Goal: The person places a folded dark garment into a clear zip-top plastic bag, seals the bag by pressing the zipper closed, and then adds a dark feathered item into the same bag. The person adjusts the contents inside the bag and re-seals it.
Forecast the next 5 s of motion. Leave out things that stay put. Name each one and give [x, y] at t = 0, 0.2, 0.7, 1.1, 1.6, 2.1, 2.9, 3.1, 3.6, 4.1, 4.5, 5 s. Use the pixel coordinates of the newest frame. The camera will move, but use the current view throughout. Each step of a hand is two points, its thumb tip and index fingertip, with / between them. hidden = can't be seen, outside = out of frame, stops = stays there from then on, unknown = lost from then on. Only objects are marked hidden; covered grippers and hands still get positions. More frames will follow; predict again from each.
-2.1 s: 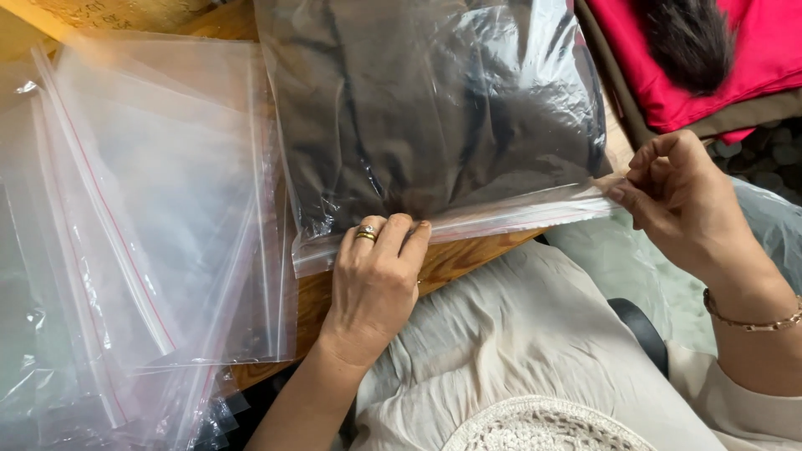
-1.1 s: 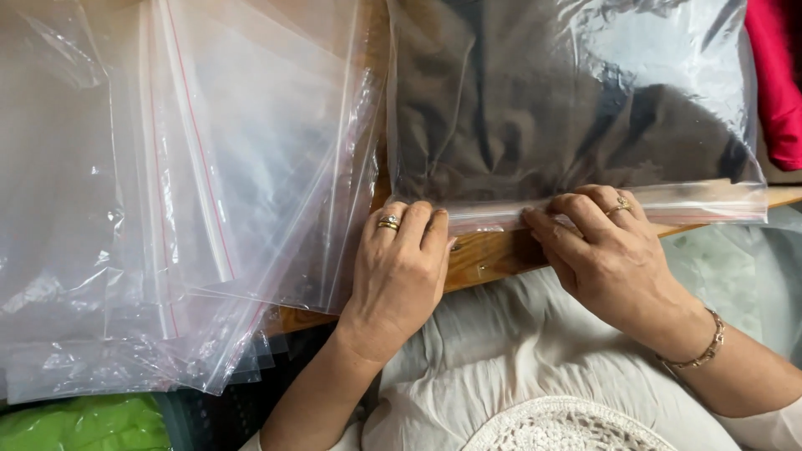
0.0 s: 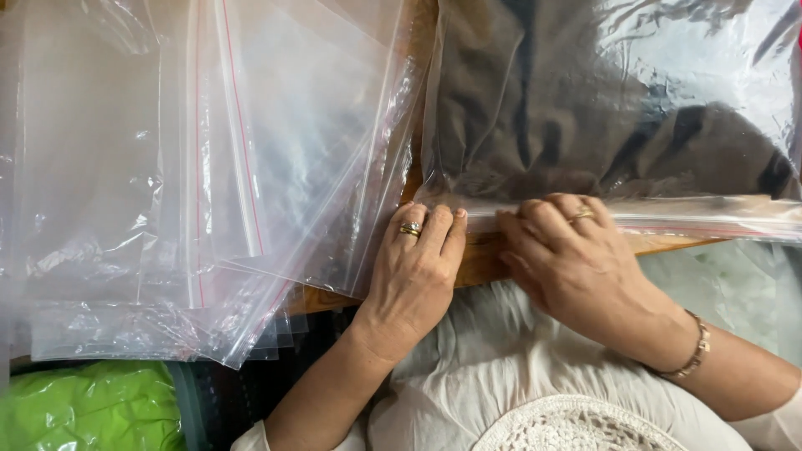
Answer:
clear zip-top bag containing a folded dark garment: [614, 75] [611, 76] [624, 75] [621, 72] [618, 81] [613, 97] [608, 90] [608, 93] [652, 75] [605, 35] [609, 59] [612, 57]
left hand: [446, 226]/[465, 209] [455, 223]/[459, 218] [455, 228]/[461, 214] [452, 228]/[459, 215] [457, 229]/[453, 222] [517, 248]/[514, 224] [468, 246]/[453, 218] [468, 169]/[440, 147] [492, 152]/[461, 86] [481, 145]/[446, 60] [486, 202]/[502, 208] [516, 219]/[509, 184]
right hand: [504, 252]/[501, 215] [477, 256]/[483, 227] [579, 254]/[590, 216] [692, 229]/[683, 222] [711, 234]/[719, 222] [688, 242]/[699, 226] [715, 234]/[720, 237] outside/[790, 137] outside unknown

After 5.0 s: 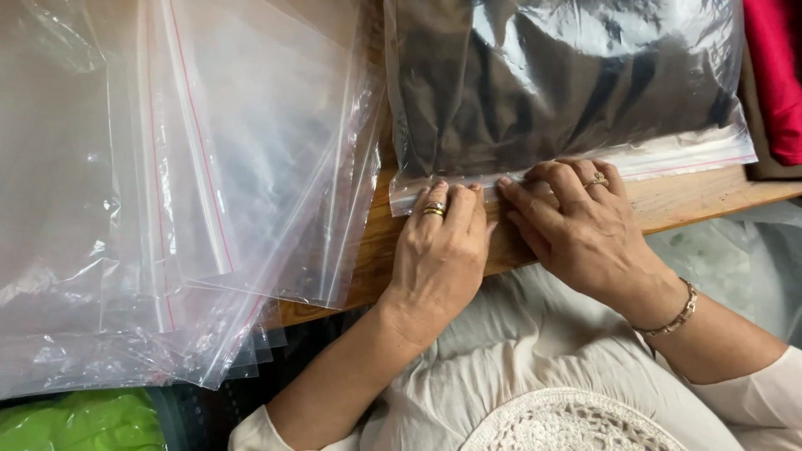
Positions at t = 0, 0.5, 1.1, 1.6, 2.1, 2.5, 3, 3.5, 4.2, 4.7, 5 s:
clear zip-top bag containing a folded dark garment: [564, 53] [567, 55] [566, 64] [588, 64] [656, 40] hidden hidden hidden hidden hidden hidden
left hand: [487, 218]/[477, 184] [479, 225]/[466, 196] [418, 208]/[382, 175] [424, 206]/[413, 172] [523, 248]/[513, 234] [640, 265]/[604, 232] [659, 252]/[613, 245] [652, 248]/[616, 245] [655, 218]/[616, 229] [630, 216]/[600, 246] [501, 112]/[461, 144]
right hand: [515, 211]/[505, 184] [685, 184]/[677, 158] [684, 167]/[680, 157] [494, 241]/[508, 187] [575, 213]/[563, 184] [609, 209]/[604, 192] [630, 205]/[656, 180] [629, 217]/[635, 199] [655, 205]/[651, 181] [678, 209]/[696, 197] [723, 196]/[751, 173]

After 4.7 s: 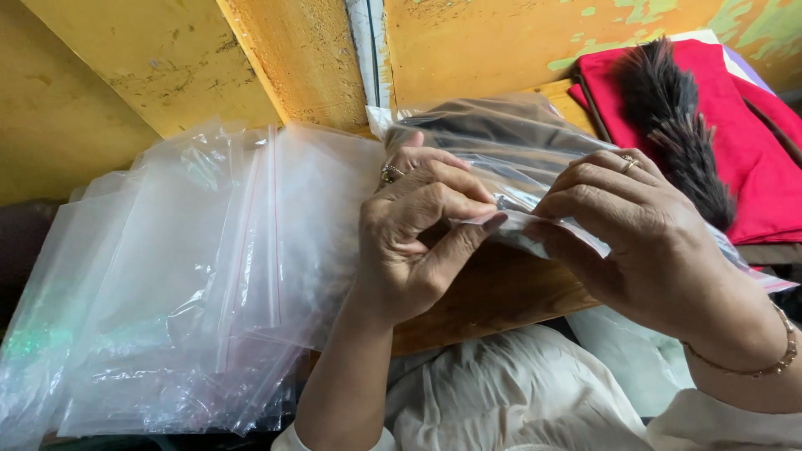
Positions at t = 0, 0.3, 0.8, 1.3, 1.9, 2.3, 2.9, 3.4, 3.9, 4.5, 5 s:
clear zip-top bag containing a folded dark garment: [539, 160] [533, 166] [514, 173] [505, 189] [492, 224] [497, 223] [501, 172] [511, 179] [516, 184] [515, 180] [516, 169]
left hand: [493, 215]/[485, 227] [445, 182]/[432, 192] [368, 161]/[351, 170] [371, 238]/[368, 245] [427, 278]/[368, 239] [438, 277]/[390, 225] [473, 237]/[442, 178] [510, 274]/[495, 212] [555, 311]/[530, 292] [536, 270]/[537, 282] [545, 243]/[530, 251]
right hand: [530, 226]/[540, 224] [564, 230]/[574, 220] [665, 244]/[666, 244] [697, 270]/[740, 292] [668, 226]/[678, 222] [602, 254]/[629, 270] [609, 193]/[654, 157] [627, 270]/[625, 267] [656, 262]/[679, 269] [590, 285]/[591, 262] [630, 244]/[643, 238]

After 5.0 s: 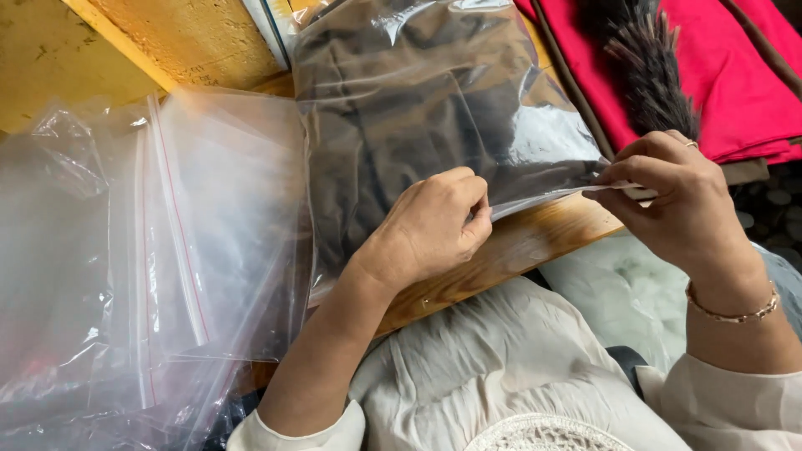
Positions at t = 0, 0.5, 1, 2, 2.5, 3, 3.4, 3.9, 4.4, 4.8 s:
clear zip-top bag containing a folded dark garment: [439, 125] [414, 139] [391, 150] [446, 152] [466, 175] [478, 172] [466, 167] [474, 167] [471, 187] [475, 188]
dark feather duster: [643, 53] [643, 53] [643, 53] [643, 53] [643, 53] outside [470, 33] [511, 62] [579, 32] [473, 56]
left hand: [488, 206]/[474, 217] [531, 218]/[527, 213] [510, 230]/[507, 248] [348, 312]/[336, 328] [403, 309]/[362, 240] [479, 229]/[452, 158] [485, 218]/[444, 152] [484, 216]/[441, 149] [395, 167]/[366, 163] [402, 188]/[395, 169]
right hand: [584, 190]/[599, 183] [576, 222]/[590, 216] [563, 223]/[572, 218] [671, 216]/[673, 212] [693, 108]/[729, 88] [671, 104]/[658, 87] [557, 102]/[547, 90] [605, 147]/[593, 132] [658, 131]/[680, 155] [602, 163]/[600, 117]

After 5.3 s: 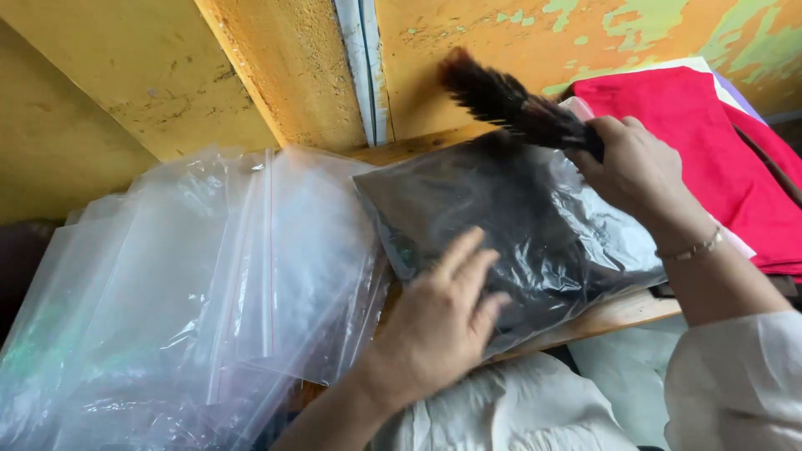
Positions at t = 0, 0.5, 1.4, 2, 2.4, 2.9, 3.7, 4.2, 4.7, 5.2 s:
clear zip-top bag containing a folded dark garment: [526, 238] [530, 235] [528, 238] [511, 239] [515, 231] [525, 175] [504, 220] [505, 218] [506, 216] [516, 221]
dark feather duster: [520, 110] [566, 181] [481, 211] [634, 132] [624, 108] [624, 108] [450, 247] [446, 242] [416, 237] [435, 240]
left hand: [507, 306]/[496, 252] [476, 256]/[442, 210] [439, 234]/[411, 212] [401, 207]/[368, 213] [399, 205]/[383, 181] [395, 265]/[392, 244] [476, 300]/[441, 296] [485, 302]/[456, 282] [487, 303]/[465, 256] [508, 314]/[481, 260]
right hand: [574, 153]/[590, 141] [651, 266]/[637, 236] [601, 251]/[570, 212] [662, 164]/[678, 181] [599, 158]/[615, 161] [686, 130]/[654, 111] [574, 288]/[525, 253] [568, 291]/[530, 248] [513, 244]/[469, 215] [531, 250]/[501, 221]

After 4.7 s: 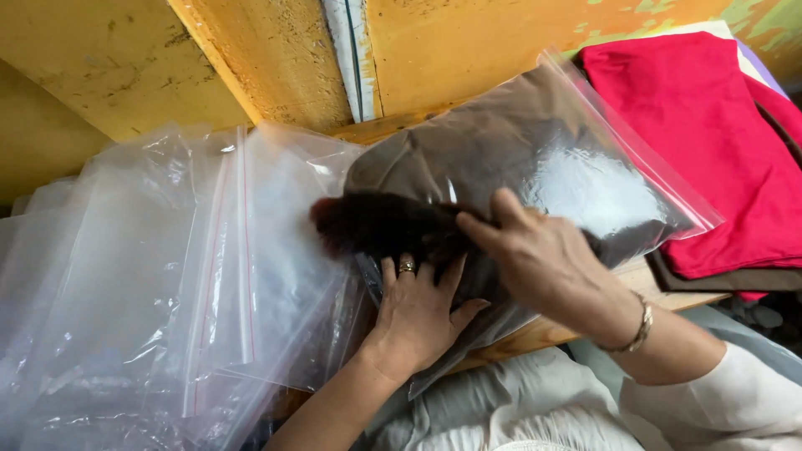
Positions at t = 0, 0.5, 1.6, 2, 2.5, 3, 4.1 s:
clear zip-top bag containing a folded dark garment: [508, 207] [520, 215] [498, 230] [504, 218] [497, 228] [504, 213] [508, 227]
dark feather duster: [407, 229] [429, 233] [535, 156] [593, 130] [582, 138] [460, 246] [551, 219]
left hand: [485, 302]/[461, 249] [509, 320]/[479, 256] [455, 226]/[429, 176] [458, 224]/[414, 183] [502, 215]/[442, 167] [551, 324]/[517, 252] [503, 289]/[466, 221]
right hand: [515, 239]/[467, 207] [535, 245]/[502, 213] [631, 241]/[610, 209] [660, 208]/[644, 181] [686, 234]/[673, 201] [592, 245]/[565, 222] [665, 278]/[649, 240]

